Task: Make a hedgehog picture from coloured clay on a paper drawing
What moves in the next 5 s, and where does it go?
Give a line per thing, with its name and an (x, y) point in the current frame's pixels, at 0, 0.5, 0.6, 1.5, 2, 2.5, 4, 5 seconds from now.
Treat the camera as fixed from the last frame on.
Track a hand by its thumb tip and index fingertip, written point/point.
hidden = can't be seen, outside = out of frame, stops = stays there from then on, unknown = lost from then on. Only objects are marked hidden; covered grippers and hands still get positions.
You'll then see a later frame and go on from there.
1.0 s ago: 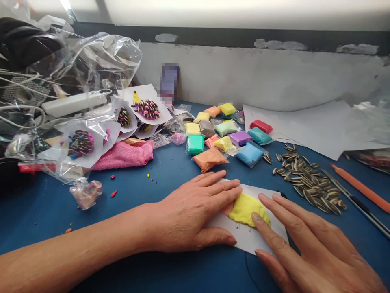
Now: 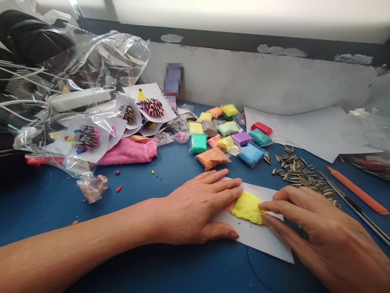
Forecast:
right hand: (272, 211)/(265, 214) (264, 210)/(263, 217) (264, 210)/(264, 217) (270, 214)/(267, 220) (273, 206)/(276, 213) (286, 220)/(283, 222) (251, 213)/(247, 210) (249, 219)/(238, 206)

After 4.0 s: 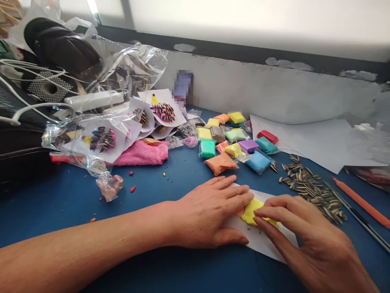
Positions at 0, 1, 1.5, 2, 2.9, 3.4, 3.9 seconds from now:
right hand: (262, 220)/(258, 217) (258, 225)/(249, 212) (264, 224)/(258, 218) unknown

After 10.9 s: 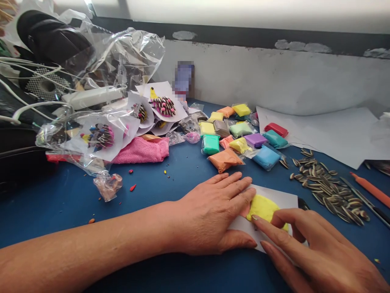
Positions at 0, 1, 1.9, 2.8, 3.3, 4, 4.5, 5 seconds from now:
flattened yellow clay piece: (265, 211) (262, 210) (256, 211) (255, 208) (255, 202) (259, 207) (262, 213) (273, 221)

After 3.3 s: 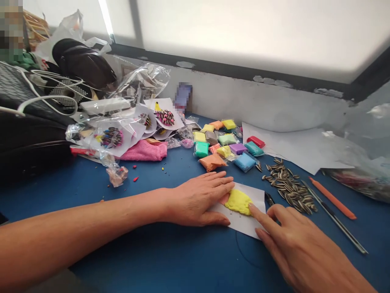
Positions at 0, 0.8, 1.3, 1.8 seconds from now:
right hand: (259, 225)/(253, 212) (254, 210)/(255, 210) (246, 202)/(252, 185) (274, 199)/(269, 194)

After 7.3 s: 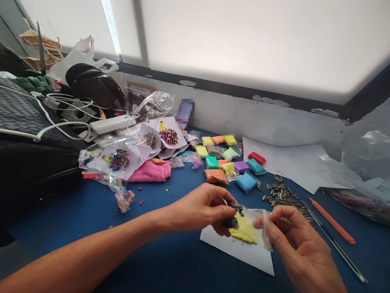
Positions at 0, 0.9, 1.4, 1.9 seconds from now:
small clear bag of black clay: (246, 224) (246, 216) (242, 223) (239, 230)
left hand: (241, 211)/(241, 212) (237, 225)/(241, 212) (243, 208)/(242, 225) (248, 218)/(232, 227)
right hand: (262, 220)/(265, 220) (261, 226)/(248, 212) (255, 228)/(245, 214) (248, 229)/(240, 218)

